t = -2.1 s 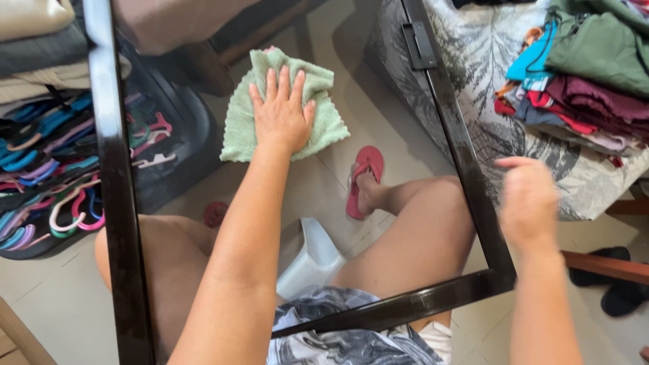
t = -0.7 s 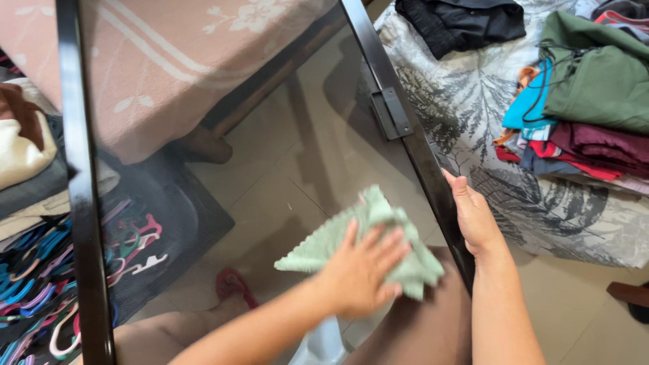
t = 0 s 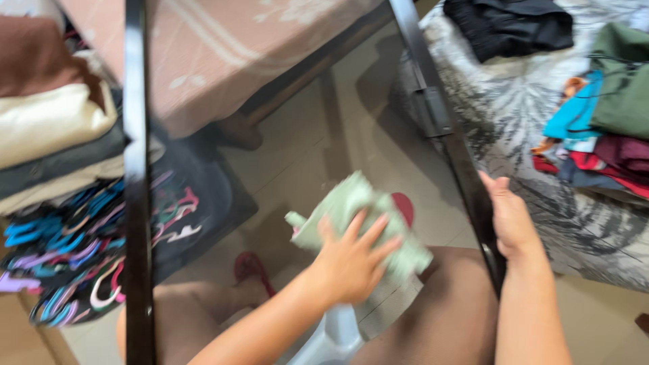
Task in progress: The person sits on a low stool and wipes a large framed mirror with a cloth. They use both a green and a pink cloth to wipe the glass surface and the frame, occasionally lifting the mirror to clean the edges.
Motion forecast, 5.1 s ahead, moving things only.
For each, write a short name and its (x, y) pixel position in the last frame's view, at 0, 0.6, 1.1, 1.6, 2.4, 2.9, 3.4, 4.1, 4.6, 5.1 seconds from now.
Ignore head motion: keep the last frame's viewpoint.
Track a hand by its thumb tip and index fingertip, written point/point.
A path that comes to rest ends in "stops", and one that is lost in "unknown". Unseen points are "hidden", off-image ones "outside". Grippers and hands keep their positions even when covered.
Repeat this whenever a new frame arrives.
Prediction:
large black-framed screen panel: (294, 167) (304, 175) (317, 174) (307, 168) (310, 161) (294, 171) (294, 171) (301, 167) (310, 164) (302, 167)
light green cloth with pink underside: (360, 243) (266, 126) (277, 301) (227, 143) (186, 170) (182, 300) (181, 306) (173, 294) (177, 180) (200, 268)
left hand: (379, 269)/(394, 238) (287, 120)/(270, 89) (300, 302)/(300, 260) (245, 142)/(227, 112) (199, 162)/(164, 136) (193, 298)/(175, 264) (194, 307)/(176, 276) (189, 282)/(169, 251) (186, 178)/(166, 150) (224, 259)/(199, 220)
right hand: (500, 178)/(472, 174) (515, 175)/(481, 171) (520, 169)/(483, 169) (523, 172)/(482, 169) (492, 173)/(491, 164) (321, 198)/(324, 187) (333, 181)/(337, 180) (481, 168)/(503, 156) (485, 162)/(489, 160) (482, 166)/(485, 162)

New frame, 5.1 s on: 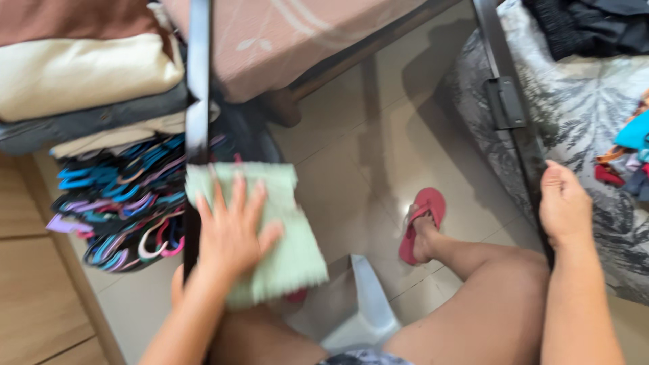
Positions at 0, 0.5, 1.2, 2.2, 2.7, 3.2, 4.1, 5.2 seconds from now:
large black-framed screen panel: (353, 147) (337, 139) (328, 135) (340, 137) (347, 142) (342, 144) (344, 144) (342, 124)
light green cloth with pink underside: (256, 231) (420, 93) (429, 139) (365, 83) (369, 267) (314, 99) (232, 127) (452, 183)
left hand: (279, 225)/(258, 184) (436, 102)/(426, 69) (449, 145)/(448, 105) (389, 94)/(379, 62) (376, 293)/(388, 247) (329, 111)/(318, 77) (252, 130)/(224, 95) (467, 198)/(475, 160)
right hand: (552, 165)/(550, 163) (541, 163)/(536, 159) (534, 170)/(527, 165) (550, 168)/(539, 164) (550, 165)/(540, 162) (551, 167)/(543, 164) (550, 167)/(540, 164) (563, 177)/(521, 169)

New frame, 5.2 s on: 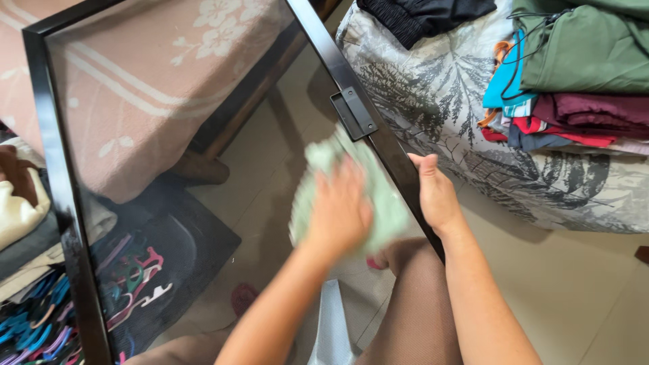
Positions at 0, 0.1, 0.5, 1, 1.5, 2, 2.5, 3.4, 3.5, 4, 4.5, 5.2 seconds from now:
large black-framed screen panel: (225, 182) (230, 185) (218, 188) (225, 192) (244, 194) (256, 193) (262, 191) (267, 193) (268, 195) (270, 194) (266, 196) (249, 207)
light green cloth with pink underside: (347, 198) (375, 249) (367, 147) (389, 216) (324, 176) (255, 325) (246, 280) (162, 301) (159, 363) (134, 262) outside (352, 203)
left hand: (366, 206)/(358, 168) (384, 252)/(387, 214) (393, 130)/(370, 92) (403, 239)/(389, 197) (363, 185)/(335, 146) (284, 330)/(253, 284) (265, 288)/(248, 251) (187, 292)/(152, 268) (188, 349)/(149, 325) (139, 239)/(102, 224) (188, 353)/(145, 328) (383, 212)/(370, 173)
right hand: (432, 158)/(410, 156) (453, 155)/(417, 154) (479, 154)/(425, 151) (470, 150)/(427, 148) (466, 146)/(434, 143) (465, 144)/(436, 141) (444, 144)/(438, 140) (434, 148)/(418, 150) (436, 149)/(420, 151) (437, 151)/(423, 152) (435, 151)/(421, 151) (433, 160)/(412, 161)

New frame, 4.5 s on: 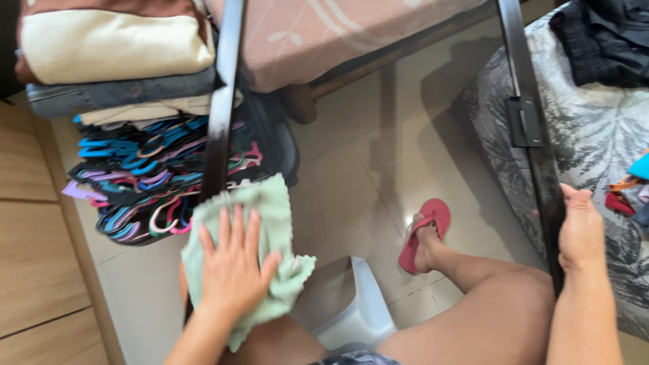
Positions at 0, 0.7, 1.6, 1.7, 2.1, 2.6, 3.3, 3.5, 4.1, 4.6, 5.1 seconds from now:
large black-framed screen panel: (373, 154) (362, 155) (362, 145) (361, 147) (358, 147) (371, 158) (372, 159) (374, 160) (369, 150) (490, 114) hidden
light green cloth with pink underside: (246, 259) (469, 197) (457, 279) (438, 291) (375, 103) (364, 295) (289, 234) (275, 303) (233, 242) (271, 220) (310, 160)
left hand: (279, 248)/(252, 208) (498, 218)/(504, 179) (463, 300)/(487, 260) (448, 319)/(472, 279) (395, 105)/(385, 72) (375, 311)/(386, 264) (307, 242)/(295, 204) (294, 309)/(287, 265) (207, 213)/(198, 213) (246, 196)/(244, 195) (270, 125)/(279, 114)
right hand: (586, 189)/(553, 184) (582, 195)/(541, 188) (590, 199)/(541, 187) (592, 200)/(543, 188) (598, 200)/(548, 188) (604, 198)/(554, 189) (593, 195)/(554, 190) (589, 196)/(551, 191) (557, 206)/(544, 227) outside unknown

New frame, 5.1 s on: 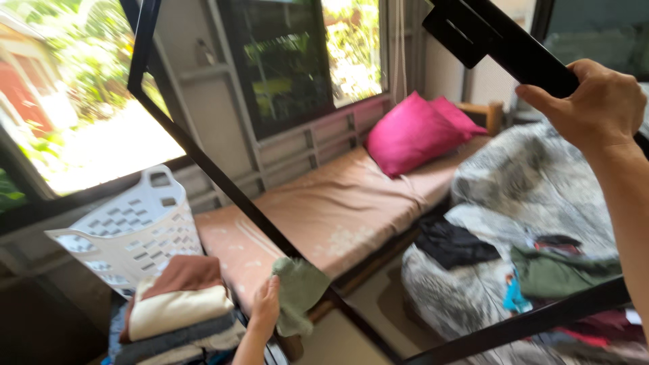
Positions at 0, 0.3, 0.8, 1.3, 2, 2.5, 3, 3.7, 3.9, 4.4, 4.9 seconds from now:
large black-framed screen panel: (390, 152) (378, 138) (444, 156) (420, 141) (367, 134) (342, 258) (341, 293) (362, 289) (356, 288) (358, 284) (343, 285)
light green cloth with pink underside: (296, 294) (200, 216) (307, 96) (349, 98) (224, 108) (259, 305) (267, 332) outside outside outside (296, 322)
left hand: (273, 278)/(276, 276) (212, 217)/(200, 194) (329, 117)/(328, 46) (355, 61)/(338, 28) (214, 75)/(185, 75) (243, 282)/(229, 295) (252, 314)/(237, 323) outside (282, 361)/(269, 331) outside/(285, 358) (313, 318)/(300, 291)
right hand: (523, 97)/(565, 89) (501, 58)/(547, 36) (487, 37)/outside (579, 7)/outside (560, 196)/(518, 205) (511, 253)/(488, 268) (467, 271)/(461, 293) (469, 261)/(460, 285) (468, 263)/(462, 287) (470, 261)/(460, 281) (458, 267)/(454, 287)

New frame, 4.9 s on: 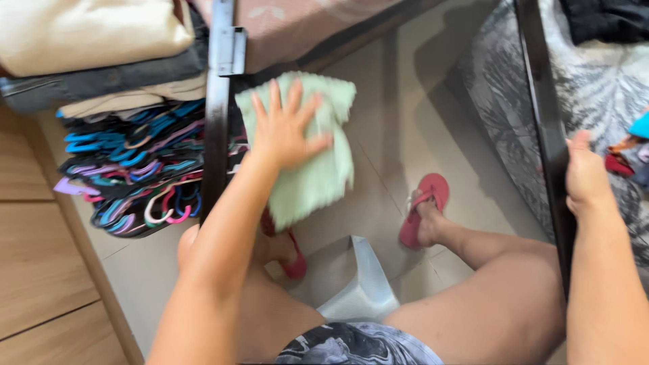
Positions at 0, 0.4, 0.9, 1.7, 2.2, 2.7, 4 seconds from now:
large black-framed screen panel: (377, 91) (381, 98) (367, 98) stops
light green cloth with pink underside: (302, 144) (336, 181) (356, 149) (385, 198) (378, 174) (421, 89) (530, 263)
left hand: (329, 146)/(318, 98) (353, 196)/(352, 154) (373, 150)/(365, 102) (400, 197)/(398, 150) (292, 178)/(289, 144) (258, 162)/(224, 129) (260, 164)/(225, 128)
right hand: (586, 133)/(547, 153) (577, 132)/(547, 158) (569, 132)/(538, 157) (557, 129)/(540, 144) (347, 235)/(350, 182) (388, 123)/(390, 90) (476, 274)/(502, 231)

